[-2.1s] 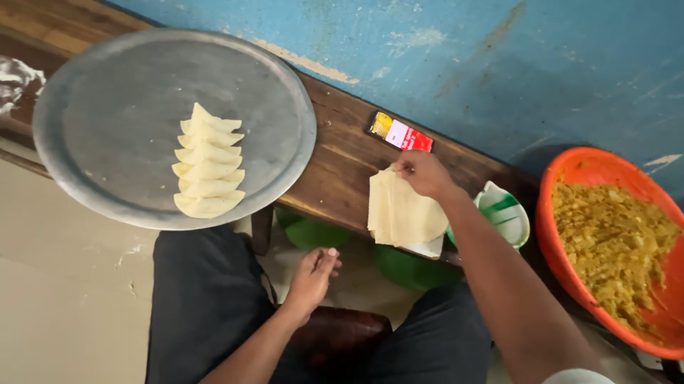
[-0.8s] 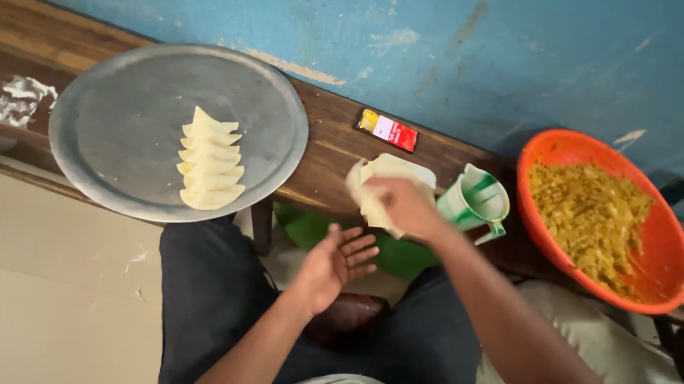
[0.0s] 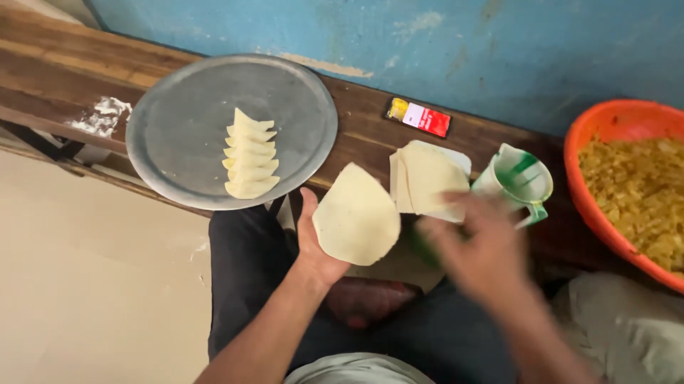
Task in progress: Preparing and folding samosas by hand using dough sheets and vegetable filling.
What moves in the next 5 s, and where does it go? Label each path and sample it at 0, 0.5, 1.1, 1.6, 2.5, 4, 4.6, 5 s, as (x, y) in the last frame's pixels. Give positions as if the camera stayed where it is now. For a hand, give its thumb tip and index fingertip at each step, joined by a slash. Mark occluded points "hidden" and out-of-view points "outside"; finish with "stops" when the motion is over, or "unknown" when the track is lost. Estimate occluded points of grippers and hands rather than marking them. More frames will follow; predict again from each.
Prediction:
pale dough sheet (samosa wrapper): (356, 218) (367, 239) (408, 257) (430, 218) (421, 246) (409, 266) (422, 235) (403, 228)
portion of yellow vegetable filling: hidden hidden hidden hidden hidden (681, 246) (521, 239) (394, 233)
left hand: (303, 189)/(364, 181) (319, 192)/(401, 201) (392, 221)/(422, 227) (393, 188)/(422, 178) (423, 284)/(421, 258) (419, 290)/(414, 256) (437, 268)/(434, 219) (411, 247)/(407, 216)
right hand: (422, 234)/(441, 199) (381, 251)/(393, 200) (456, 243)/(430, 240) (423, 239)/(419, 223) (416, 269)/(419, 266) outside (434, 248)/(426, 237) (410, 258)/(392, 237)

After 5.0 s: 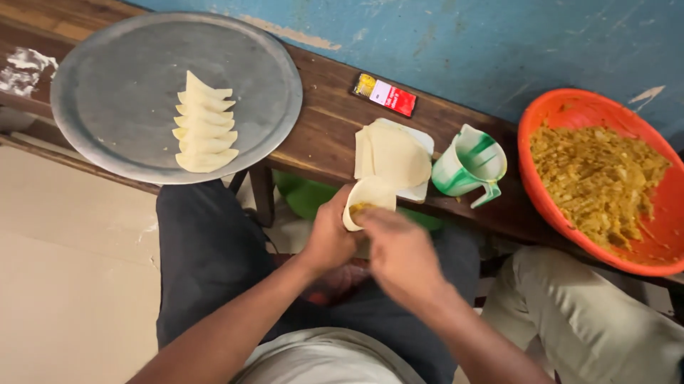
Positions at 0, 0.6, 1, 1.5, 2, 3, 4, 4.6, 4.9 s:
pale dough sheet (samosa wrapper): (369, 205) (360, 221) (367, 235) (366, 231) (367, 211) (374, 226) (373, 229) (359, 220) (354, 214)
portion of yellow vegetable filling: (360, 210) (361, 229) (366, 242) (366, 238) (365, 218) hidden hidden hidden hidden
left hand: (377, 224)/(373, 192) (377, 239)/(375, 219) (377, 253)/(377, 234) (379, 251)/(379, 232) (376, 235)/(376, 205) (394, 253)/(398, 185) (400, 243)/(400, 245) (363, 236)/(385, 202) (355, 225)/(382, 188)
right hand: (376, 235)/(357, 214) (525, 188)/(526, 163) (542, 187)/(545, 177) (602, 184)/(628, 163) (461, 155)/(469, 157) (403, 217)/(389, 209) (367, 223)/(373, 213) (405, 225)/(408, 213) (380, 219)/(383, 200)

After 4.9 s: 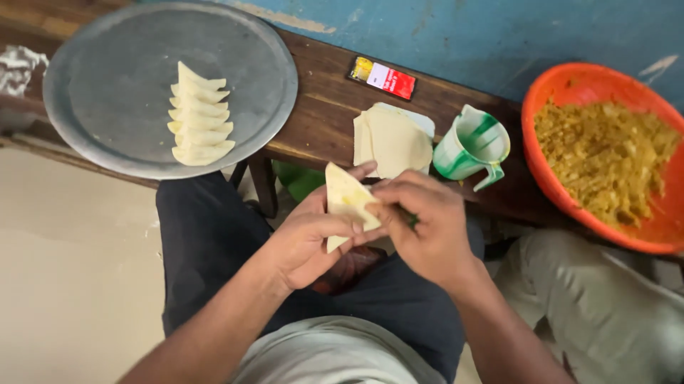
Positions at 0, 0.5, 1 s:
pale dough sheet (samosa wrapper): (348, 205) (377, 256) (350, 232)
left hand: (349, 216)/(378, 177) (342, 199)/(397, 198) (304, 177)/(387, 167)
right hand: (375, 209)/(377, 189) (377, 251)/(423, 194) (480, 178)/(403, 120)

